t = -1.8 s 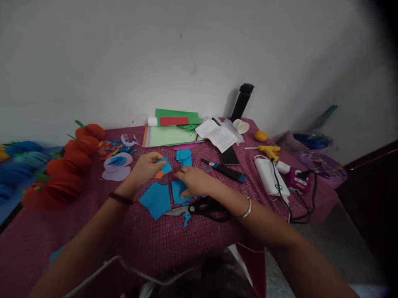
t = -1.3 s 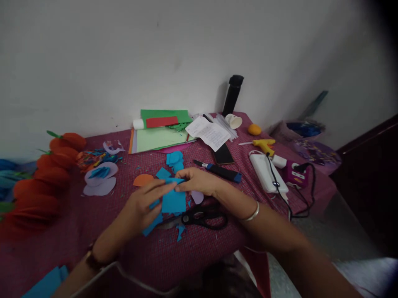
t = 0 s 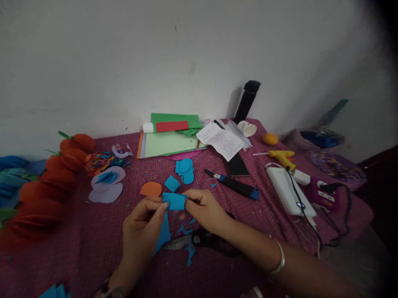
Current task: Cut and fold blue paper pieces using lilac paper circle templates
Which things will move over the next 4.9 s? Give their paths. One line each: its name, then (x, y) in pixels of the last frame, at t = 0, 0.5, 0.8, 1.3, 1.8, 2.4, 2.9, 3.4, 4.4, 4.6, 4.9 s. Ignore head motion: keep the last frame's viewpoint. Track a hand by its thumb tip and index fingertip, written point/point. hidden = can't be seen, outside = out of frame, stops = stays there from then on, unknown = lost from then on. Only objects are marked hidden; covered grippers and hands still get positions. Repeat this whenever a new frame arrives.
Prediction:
blue paper piece: (174, 201) (173, 199) (173, 201) (173, 202) (173, 203) (175, 205) (171, 204) (171, 208) (172, 210) (172, 208) (159, 175)
left hand: (167, 205)/(164, 213) (166, 206)/(164, 212) (164, 205)/(164, 207) (166, 204)/(165, 209) (167, 204)/(164, 212) (169, 209)/(159, 197) (180, 210)/(178, 212) (182, 218)/(180, 219) (172, 212)/(167, 223) (169, 207)/(163, 217) (163, 170)/(153, 176)
right hand: (182, 202)/(177, 208) (181, 197)/(186, 201) (182, 198)/(185, 203) (181, 199)/(185, 204) (183, 199)/(187, 203) (183, 201)/(180, 192) (180, 202)/(183, 201) (181, 206)/(181, 205) (172, 224)/(176, 216) (168, 224)/(176, 223) (186, 191)/(190, 195)

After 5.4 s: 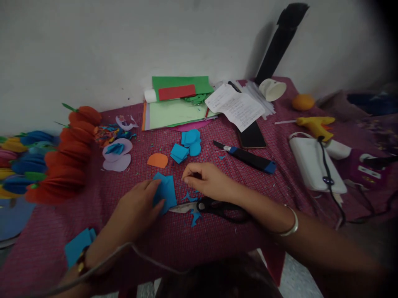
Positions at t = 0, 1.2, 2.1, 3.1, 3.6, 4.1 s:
blue paper piece: (162, 189) (175, 176) (174, 177) (175, 180) (170, 182) (174, 181)
left hand: (161, 196)/(163, 186) (172, 180)/(169, 187) (169, 180)/(166, 187) (170, 180)/(172, 183) (176, 184)/(174, 186) (173, 181)/(173, 191)
right hand: (186, 179)/(185, 184) (182, 179)/(181, 182) (181, 173)/(188, 175) (181, 176)/(179, 169) (177, 184)/(181, 190) (177, 179)/(182, 185)

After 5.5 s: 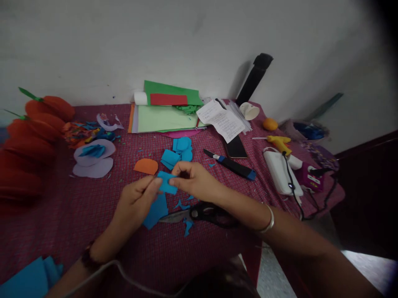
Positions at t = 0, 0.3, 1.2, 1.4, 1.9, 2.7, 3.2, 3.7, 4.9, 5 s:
blue paper piece: (167, 183) (170, 158) stops
blue paper sheet: hidden hidden (152, 212) (147, 203) (162, 184) (164, 180) (165, 186) (166, 188) (169, 181) (168, 174)
left hand: (158, 178)/(154, 196) (138, 170)/(135, 181) (145, 218)/(148, 209) (152, 207)/(148, 211) (158, 181)/(152, 170) (163, 183)/(162, 176) (165, 183)/(160, 167) (164, 182)/(169, 175) (172, 187)/(168, 176) (170, 187)/(169, 179)
right hand: (169, 178)/(176, 178) (175, 156)/(173, 154) (174, 184)/(170, 186) (172, 188)/(169, 190) (174, 190)/(172, 186) (170, 185)/(171, 187) (173, 180)/(166, 180) (173, 188)/(161, 178) (174, 176)/(167, 173) (174, 176)/(168, 171)

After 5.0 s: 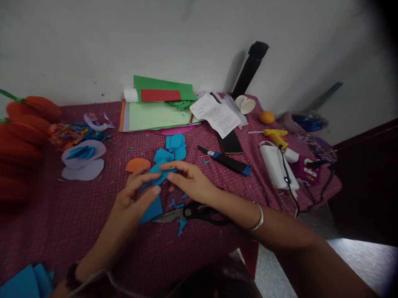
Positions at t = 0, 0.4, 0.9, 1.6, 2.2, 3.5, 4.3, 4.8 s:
blue paper sheet: (159, 175) (162, 178) (162, 179) (160, 183) (161, 186) (163, 177) (160, 186) (160, 180)
left hand: (160, 187)/(159, 179) (163, 190)/(162, 186) (157, 187)/(156, 178) (158, 188)/(158, 181) (159, 189)/(161, 185) (162, 196)/(164, 197) (143, 186)/(137, 196) (158, 186)/(157, 187)
right hand: (165, 176)/(159, 171) (163, 179)/(158, 171) (163, 186)/(158, 172) (162, 182)/(158, 176) (161, 178)/(161, 180) (163, 182)/(162, 176) (170, 168)/(164, 169) (166, 179)/(176, 183)

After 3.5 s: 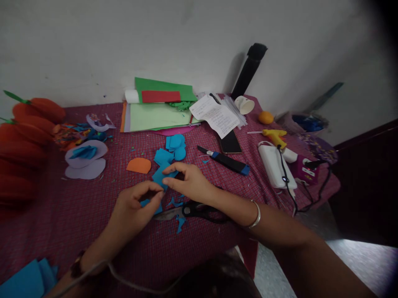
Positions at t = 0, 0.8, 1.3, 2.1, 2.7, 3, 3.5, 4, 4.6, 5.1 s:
blue paper sheet: (163, 175) (160, 184) (160, 179) (159, 193) (170, 164) (161, 183) (157, 178) (156, 181) (158, 183) (160, 186)
blue paper sheet: hidden hidden hidden hidden (150, 196) (144, 210) stops
left hand: (162, 194)/(163, 195) (143, 184)/(138, 194) (157, 185)/(157, 185) (158, 187)/(168, 187) (152, 188)/(153, 183) (150, 195)/(156, 184) (145, 184)/(150, 188) (149, 182)/(148, 188) (150, 185)/(157, 181) (152, 189)/(158, 190)
right hand: (162, 181)/(162, 175) (169, 166)/(164, 168) (165, 177)/(175, 181) (163, 189)/(162, 188) (176, 164)/(181, 168) (167, 178)/(167, 178) (161, 181)/(169, 184) (163, 184)/(175, 186) stops

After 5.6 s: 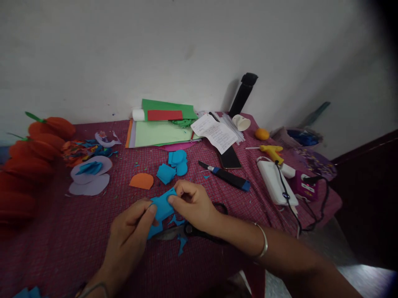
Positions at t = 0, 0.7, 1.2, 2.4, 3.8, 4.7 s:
blue paper sheet: (163, 204) (160, 204) (162, 210) (163, 208) (168, 216) (167, 212)
left hand: (157, 207)/(155, 225) (152, 205)/(147, 226) (153, 210)/(155, 228) (157, 208)/(153, 226) (169, 212)/(159, 230) (165, 208)/(158, 229)
right hand: (169, 197)/(183, 204) (168, 198)/(179, 205) (171, 201)/(183, 206) (169, 204)/(176, 205) (162, 209)/(177, 213) (161, 214)/(170, 215)

